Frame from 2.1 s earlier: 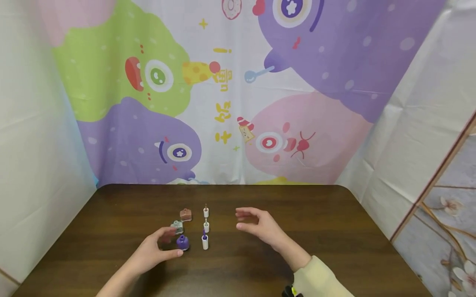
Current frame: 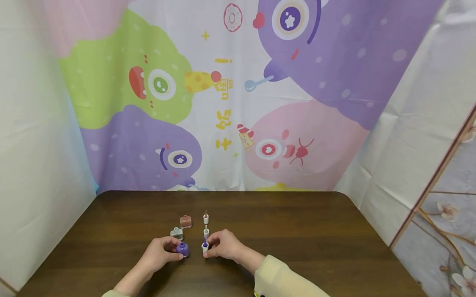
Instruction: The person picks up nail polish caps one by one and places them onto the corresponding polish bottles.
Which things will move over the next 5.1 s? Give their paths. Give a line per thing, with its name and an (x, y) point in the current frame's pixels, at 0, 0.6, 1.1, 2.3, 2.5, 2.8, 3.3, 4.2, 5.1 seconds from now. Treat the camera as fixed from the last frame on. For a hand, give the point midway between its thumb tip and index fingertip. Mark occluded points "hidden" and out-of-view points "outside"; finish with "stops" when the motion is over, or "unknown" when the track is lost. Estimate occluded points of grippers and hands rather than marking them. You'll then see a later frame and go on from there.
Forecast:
purple nail polish bottle: (183, 250) (182, 250) (180, 249) (181, 241) (182, 238) (183, 234) (188, 225) (210, 215) (224, 225)
white cap with purple brush: (205, 249) (208, 250) (215, 246) (238, 222) (242, 218) (247, 213) (253, 203) (264, 193) (272, 191)
left hand: (184, 247) (182, 246) (181, 247) (183, 238) (184, 236) (185, 232) (190, 224) (210, 214) (223, 224)
right hand: (204, 247) (207, 250) (212, 244) (234, 223) (238, 219) (242, 213) (250, 204) (261, 194) (268, 194)

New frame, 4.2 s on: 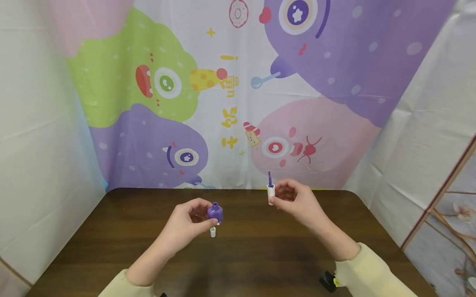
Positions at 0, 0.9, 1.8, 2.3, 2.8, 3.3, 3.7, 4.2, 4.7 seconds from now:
purple nail polish bottle: (216, 214) (231, 224) (236, 236) (236, 239) (238, 241) stops
white cap with purple brush: (271, 192) (278, 190) (273, 204) (273, 211) (272, 218) (270, 221) (268, 223) (268, 226) (265, 228)
left hand: (216, 213) (230, 223) (235, 233) (235, 237) (236, 239) stops
right hand: (268, 193) (275, 193) (270, 203) (269, 209) (267, 215) (264, 219) (264, 221) (263, 223) (260, 224)

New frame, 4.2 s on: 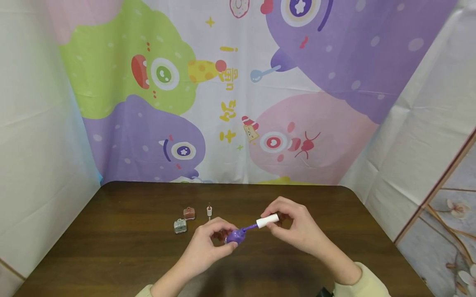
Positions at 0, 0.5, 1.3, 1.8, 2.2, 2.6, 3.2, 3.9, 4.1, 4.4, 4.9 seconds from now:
white cap with purple brush: (266, 221) (264, 223) (260, 226) (257, 227) (255, 227) (254, 225) (251, 221) (248, 216) stops
left hand: (236, 235) (237, 235) (239, 236) (240, 236) (241, 237) (243, 236) (244, 233) (242, 229) stops
right hand: (262, 218) (258, 219) (254, 222) (251, 223) (249, 224) (247, 222) (245, 219) (245, 215) (245, 214) (241, 210) (244, 204)

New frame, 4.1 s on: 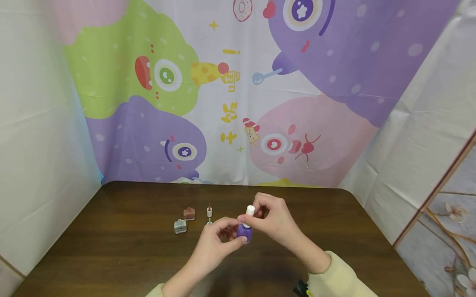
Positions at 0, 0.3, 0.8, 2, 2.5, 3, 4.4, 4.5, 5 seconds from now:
right hand: (246, 214) (242, 211) (245, 204) (245, 206) stops

